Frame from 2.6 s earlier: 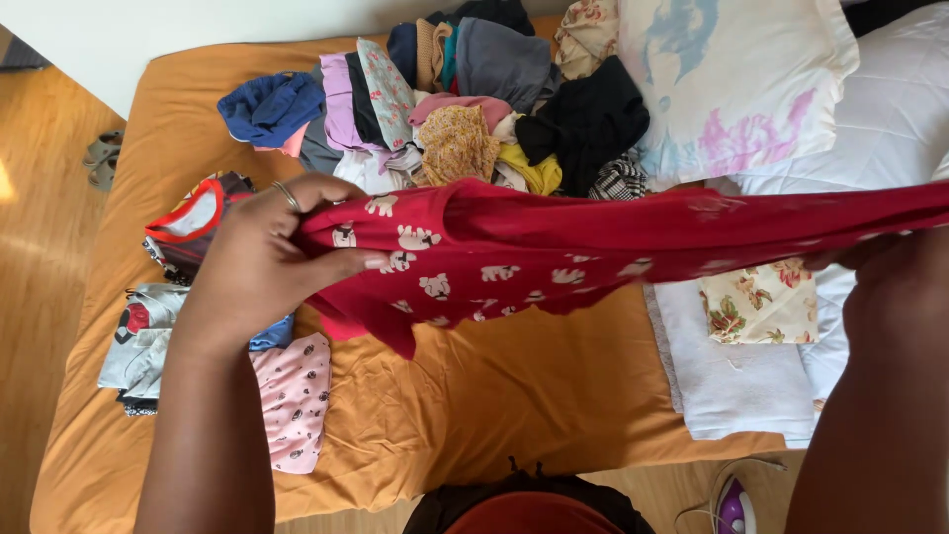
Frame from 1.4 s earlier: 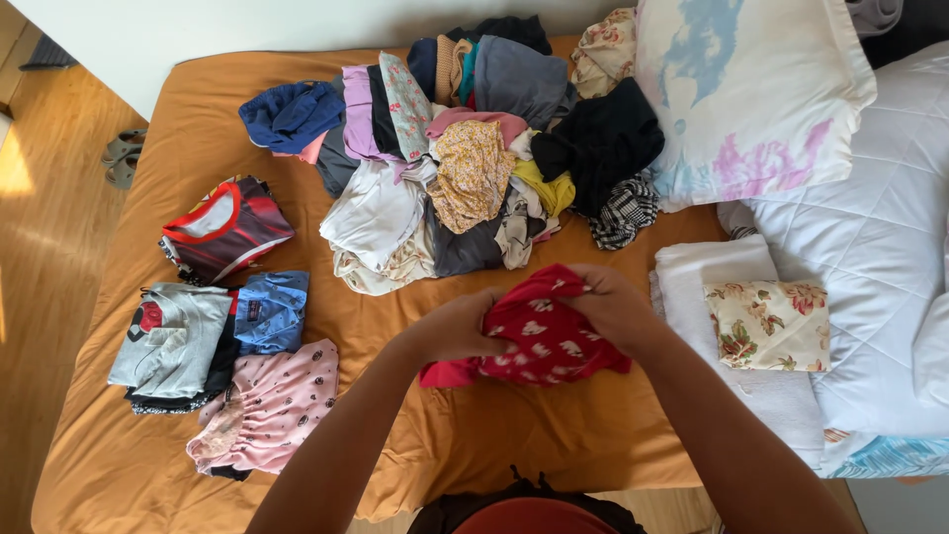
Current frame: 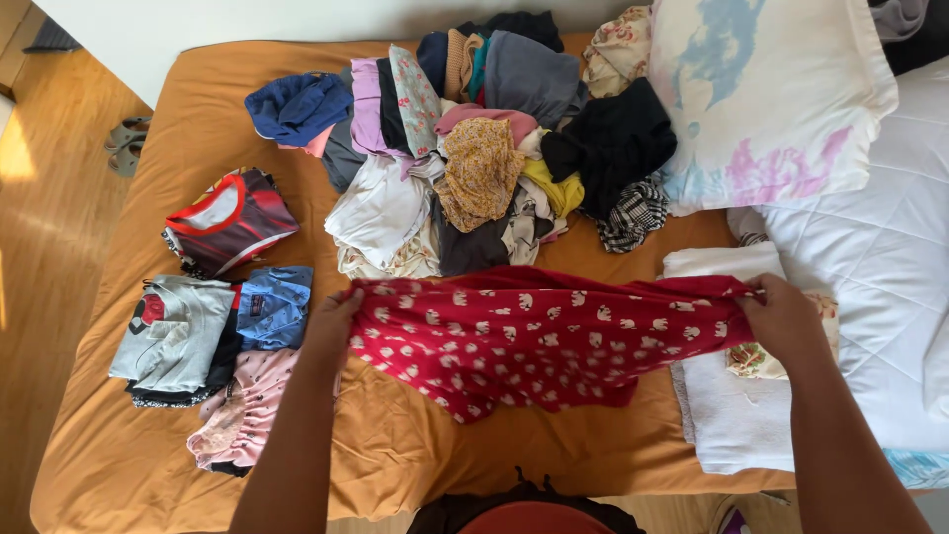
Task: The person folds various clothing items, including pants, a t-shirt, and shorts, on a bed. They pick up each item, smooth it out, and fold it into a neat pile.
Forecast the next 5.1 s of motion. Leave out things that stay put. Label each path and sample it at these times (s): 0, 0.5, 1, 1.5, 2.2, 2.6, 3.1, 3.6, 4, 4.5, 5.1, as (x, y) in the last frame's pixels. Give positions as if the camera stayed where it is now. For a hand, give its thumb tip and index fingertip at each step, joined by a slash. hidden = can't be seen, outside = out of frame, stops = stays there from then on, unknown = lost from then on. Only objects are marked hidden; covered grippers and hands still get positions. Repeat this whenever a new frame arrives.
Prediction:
red shirt with white animal print: (534, 335) (532, 174) (509, 326) (510, 359) (517, 363) (519, 362) (515, 360) (516, 356) (512, 364) (513, 368) (522, 359)
left hand: (357, 294)/(364, 294) (242, 150)/(248, 146) (358, 371)/(359, 372) (357, 404)/(353, 398) (457, 374)/(462, 340) (434, 353)/(438, 347) (439, 378)/(439, 359) (412, 370)/(406, 346) (360, 421)/(353, 412) (378, 379)/(370, 368) (407, 335)/(410, 325)
right hand: (746, 299)/(747, 293) (889, 117)/(855, 105) (679, 367)/(674, 372) (677, 428)/(680, 434) (645, 421)/(654, 416) (664, 418)/(666, 418) (635, 412)/(639, 395) (642, 421)/(647, 419) (631, 446)/(635, 440) (634, 396)/(650, 397) (610, 297)/(614, 296)

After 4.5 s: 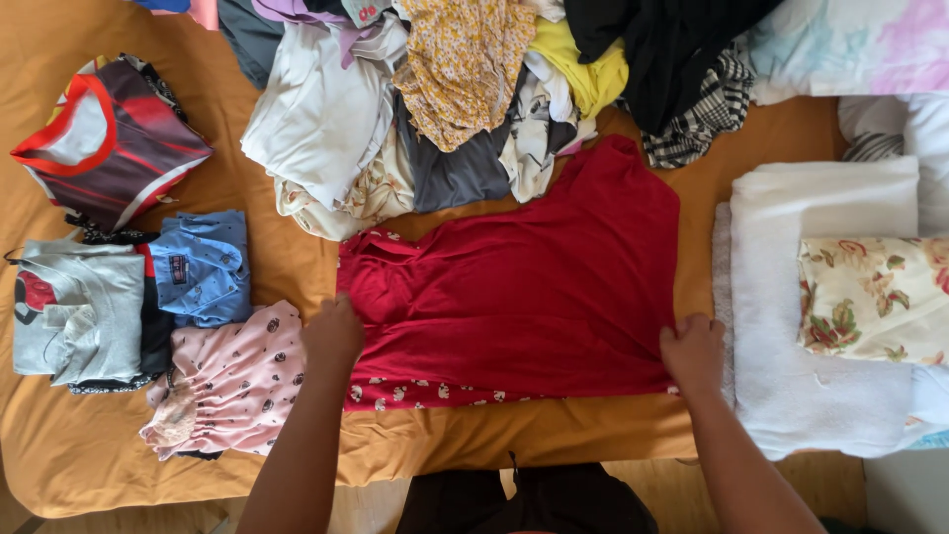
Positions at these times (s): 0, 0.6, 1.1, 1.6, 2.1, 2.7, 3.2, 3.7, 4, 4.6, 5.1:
red shirt with white animal print: (516, 300) (526, 298) (516, 331) (513, 338) (515, 338) (515, 343) (504, 345) stops
left hand: (353, 320)/(342, 304) (380, 268)/(383, 251) (348, 338)/(354, 328) (342, 329)/(343, 318) (511, 306)/(507, 292) (439, 272)/(452, 261) (324, 336)/(319, 335) (351, 328)/(319, 317) (363, 308)/(360, 284) (327, 301)/(328, 297) (357, 305)/(314, 315)
right hand: (665, 331)/(684, 329) (653, 208)/(660, 204) (661, 350)/(675, 354) (655, 336)/(664, 330) (611, 286)/(623, 279) (588, 388)/(583, 376) (598, 323)/(608, 322) (642, 322)/(664, 303) (619, 311)/(630, 300) (660, 296)/(659, 303) (670, 296)/(680, 293)

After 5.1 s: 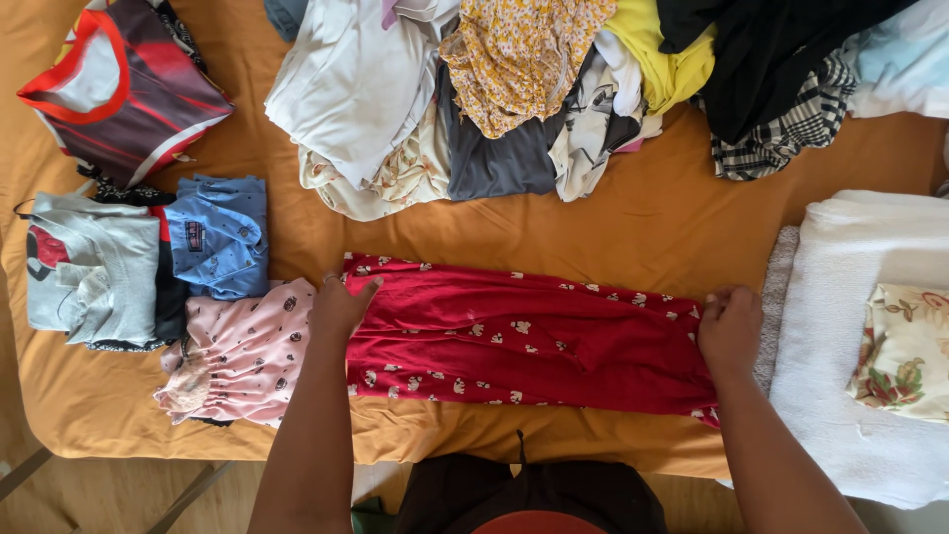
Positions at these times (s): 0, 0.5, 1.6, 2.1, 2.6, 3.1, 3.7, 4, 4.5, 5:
red shirt with white animal print: (526, 337) (526, 340) (570, 336) (616, 351) (623, 354) (643, 348) (629, 362) (538, 392) (458, 408) (345, 399)
left hand: (378, 277)/(332, 282) (377, 319)/(345, 316) (457, 336)/(426, 315) (556, 396)/(550, 333) (566, 366)/(545, 339) (591, 364)/(562, 328) (621, 435)/(624, 405) (482, 429)/(439, 347) (402, 440)/(425, 395) (300, 429)/(318, 381)
right hand: (711, 301)/(722, 299) (683, 358)/(691, 343) (528, 369)/(531, 335) (532, 351)/(548, 315) (652, 363)/(660, 344) (699, 360)/(716, 341) (626, 367)/(638, 351) (583, 404)/(569, 385) (524, 416)/(506, 390) (419, 412)/(419, 358)

